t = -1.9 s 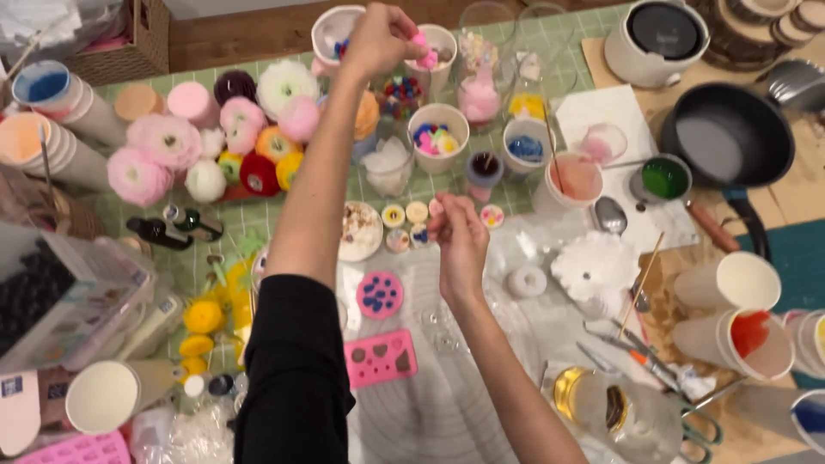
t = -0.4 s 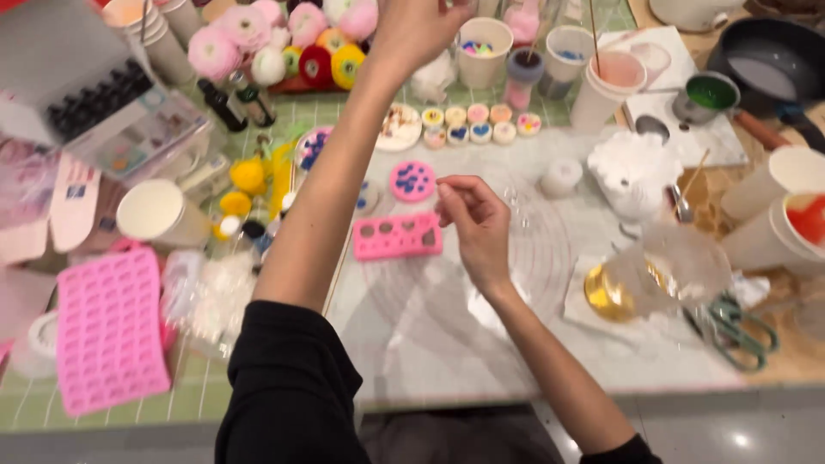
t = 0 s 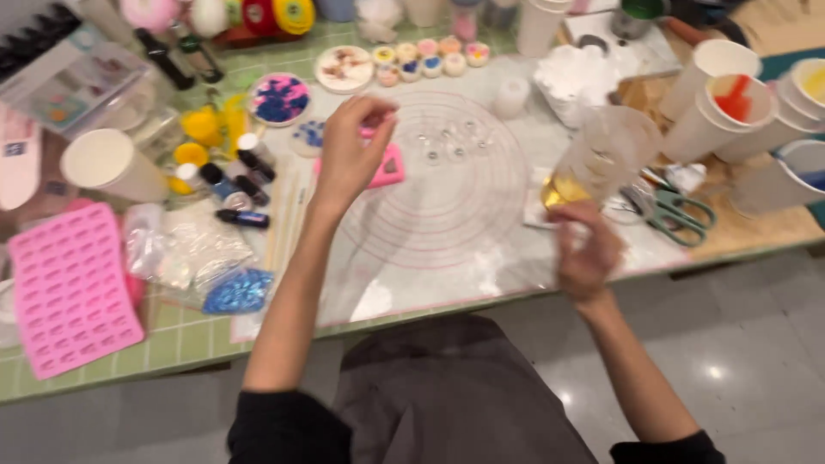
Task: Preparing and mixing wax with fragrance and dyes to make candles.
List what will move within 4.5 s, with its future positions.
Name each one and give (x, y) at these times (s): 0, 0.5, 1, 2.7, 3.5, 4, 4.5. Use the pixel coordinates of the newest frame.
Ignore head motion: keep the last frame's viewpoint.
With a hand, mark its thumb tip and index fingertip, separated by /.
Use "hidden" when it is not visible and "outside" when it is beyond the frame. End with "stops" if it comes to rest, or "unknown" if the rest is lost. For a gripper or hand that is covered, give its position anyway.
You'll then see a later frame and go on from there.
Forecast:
left hand: (391, 124)/(390, 111) (382, 139)/(381, 123) (377, 158)/(377, 143) (134, 223)/(128, 219) (221, 193)/(212, 181) (220, 192)/(215, 186) (193, 208)/(188, 207)
right hand: (566, 214)/(565, 204) (633, 184)/(615, 209) (655, 177)/(635, 210) (643, 205)/(632, 203) (382, 223)/(389, 223) (393, 217)/(397, 217) (389, 220)/(393, 218)

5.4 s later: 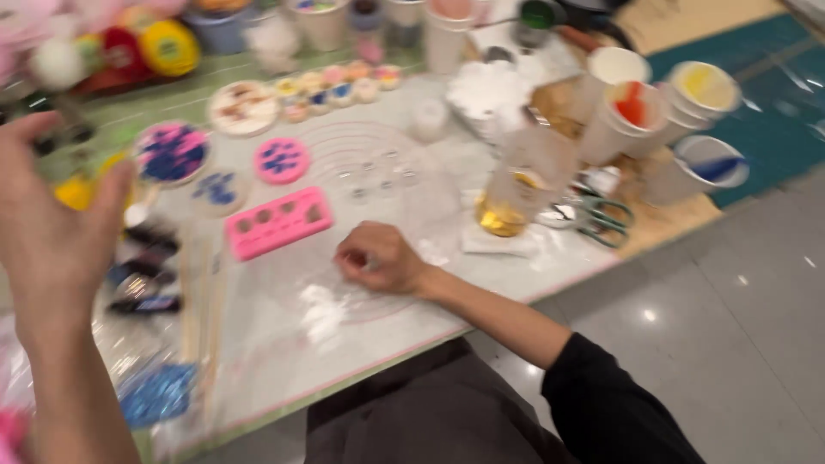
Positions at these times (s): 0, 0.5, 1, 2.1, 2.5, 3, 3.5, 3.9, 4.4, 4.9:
paper cup with yellow wax: (701, 90) (701, 90) (699, 73) (751, 51) (734, 55) (736, 46) outside (403, 201) (383, 248) (368, 263)
wooden stirring stick: hidden (765, 34) (765, 34) (791, 81) (752, 102) (822, 83) (585, 162) (367, 234) (382, 296) (364, 300)
clear pitcher of melted wax: (526, 180) (526, 180) (526, 180) (526, 180) (526, 180) (526, 180) (526, 180) (526, 180) (529, 162) (511, 167)
left hand: (158, 154)/(89, 111) (490, 86)/outside (616, 87)/(642, 16) (708, 76)/(730, 22) (694, 36)/(692, 27) (704, 32)/(697, 23) outside (374, 174)/(394, 157) (374, 221)/(385, 210) (336, 269)/(368, 237)
right hand: (344, 261)/(349, 255) (750, 77)/(771, 82) (670, 97)/(714, 58) (721, 70)/(761, 40) (693, 81)/(751, 31) (684, 94)/(721, 44) (695, 86)/(744, 34) (616, 155)/(608, 149) (590, 156)/(589, 187) (572, 142)/(576, 171)

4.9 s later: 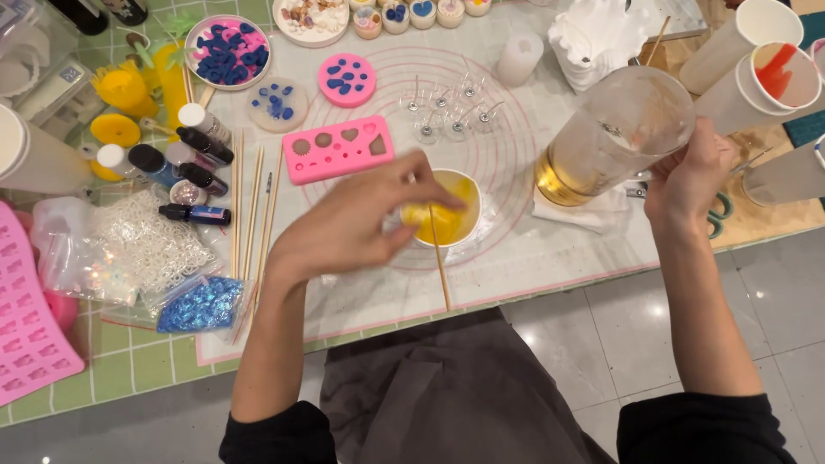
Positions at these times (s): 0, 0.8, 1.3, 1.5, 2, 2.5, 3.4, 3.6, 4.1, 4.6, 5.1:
wooden stirring stick: (440, 262) (387, 162) (378, 162) (378, 163) (382, 162) (381, 168) stops
clear pitcher of melted wax: (614, 135) (520, 173) (502, 168) (505, 168) (508, 170) (501, 171) (497, 174) (496, 174) (497, 174) stops
left hand: (413, 221)/(456, 193) (383, 126)/(395, 157) (366, 120)/(381, 155) (370, 123)/(383, 157) (373, 122)/(388, 155) (372, 125)/(385, 158) (376, 132)/(385, 167) stops
right hand: (694, 119)/(690, 154) (586, 94)/(614, 146) (559, 89)/(583, 128) (560, 87)/(585, 126) (558, 90)/(580, 123) (546, 93)/(566, 121) (538, 98)/(569, 128) (536, 99)/(567, 129) (536, 98)/(561, 127) (536, 97)/(563, 122) (540, 95)/(564, 119)

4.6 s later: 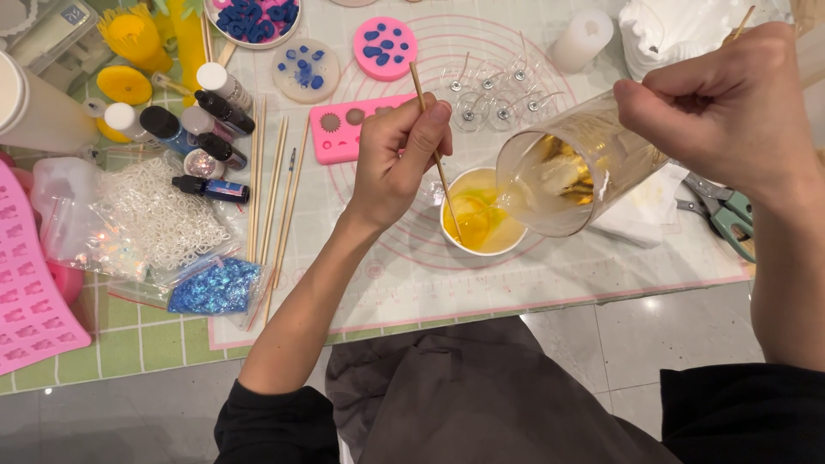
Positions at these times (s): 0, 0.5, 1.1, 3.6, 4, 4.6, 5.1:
paper cup with yellow wax: (483, 211) (483, 211) (483, 211) (483, 211) (483, 181) (502, 171) (502, 171)
wooden stirring stick: (437, 153) (437, 154) (437, 153) (465, 106) stops
clear pitcher of melted wax: (576, 169) (577, 167) (578, 165) (638, 165) stops
box of dye bottles: hidden hidden hidden hidden outside (236, 251) (242, 228)
right hand: (630, 83)/(654, 116) (634, 82)/(655, 113) (633, 80)/(651, 116) (529, 252)/(573, 87) (464, 217)/(526, 98) (495, 240)/(545, 224) (354, 265)/(323, 250)

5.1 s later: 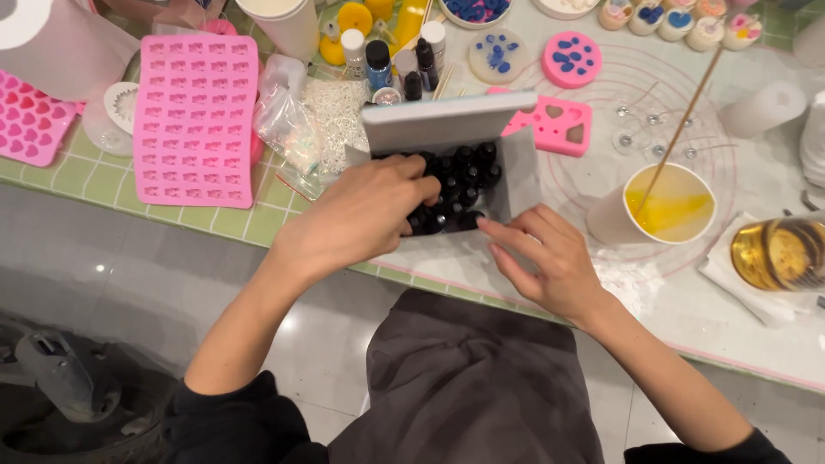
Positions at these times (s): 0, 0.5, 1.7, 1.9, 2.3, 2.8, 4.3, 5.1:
yellow dye bottle: hidden hidden (484, 208) (562, 249) (705, 188) (715, 170) (662, 172) (664, 166)
black bottle cap: hidden hidden (496, 164) (607, 223) (775, 184) (794, 178) (745, 193) (756, 192)
left hand: (399, 220)/(420, 199) (402, 216)/(417, 208) (485, 192)/(509, 168) (579, 234)/(601, 190) (728, 220)/(739, 189) (722, 162)/(731, 169) (682, 197)/(673, 182) (681, 178)/(675, 164)
right hand: (496, 246)/(484, 221) (513, 273)/(489, 247) (561, 240)/(556, 201) (619, 227)/(620, 170) (773, 193)/(776, 173) (784, 186)/(810, 157) (741, 197)/(746, 186) (744, 203)/(766, 185)

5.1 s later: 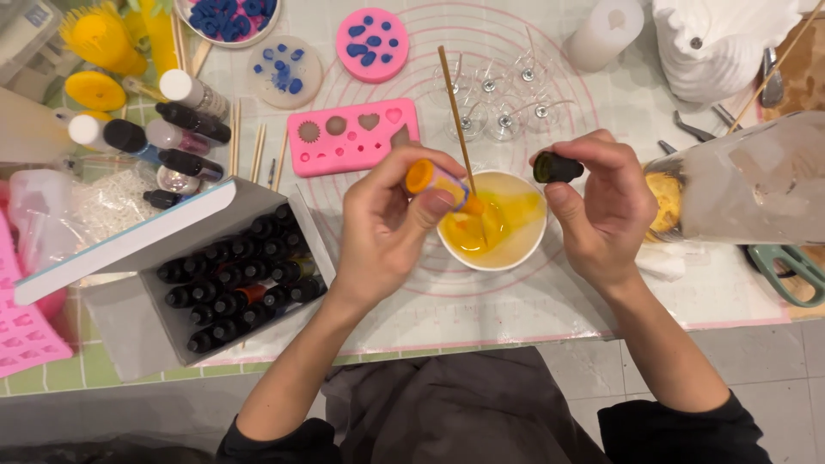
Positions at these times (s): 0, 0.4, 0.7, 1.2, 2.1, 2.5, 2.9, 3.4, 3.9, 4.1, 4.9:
paper cup with yellow wax: (492, 222) (492, 222) (492, 222) (492, 222) (492, 222) (492, 222) (492, 222) (492, 222) (493, 191) (482, 207) (482, 237)
wooden stirring stick: (460, 135) (460, 135) (460, 135) (460, 135) (460, 135) (460, 135) (460, 135) (460, 135) (460, 135) (429, 217) (402, 266)
box of dye bottles: (213, 273) (213, 273) (213, 273) (213, 273) (213, 273) (207, 284) outside outside outside outside hidden
yellow dye bottle: (441, 187) (438, 224) (440, 256) (324, 282) (252, 287) hidden hidden hidden hidden hidden hidden
black bottle cap: (557, 168) (515, 225) (501, 249) (390, 284) (268, 253) hidden hidden hidden hidden hidden hidden
left hand: (457, 199)/(456, 176) (437, 241)/(442, 199) (443, 283)/(441, 238) (335, 291)/(336, 246) (214, 358)/(60, 315) (282, 325)/(125, 260) (9, 310)/outside outside (272, 110)/(203, 47) (453, 166)/(446, 144) (453, 247)/(428, 240)
right hand: (549, 184)/(564, 156) (511, 236)/(527, 201) (499, 250)/(513, 231) (384, 321)/(379, 245) (252, 273)/(281, 250) (252, 308)/(284, 264) (299, 286)/(298, 290) (535, 282)/(599, 206) (468, 237)/(508, 137) (468, 244)/(483, 160) (460, 262)/(484, 196)

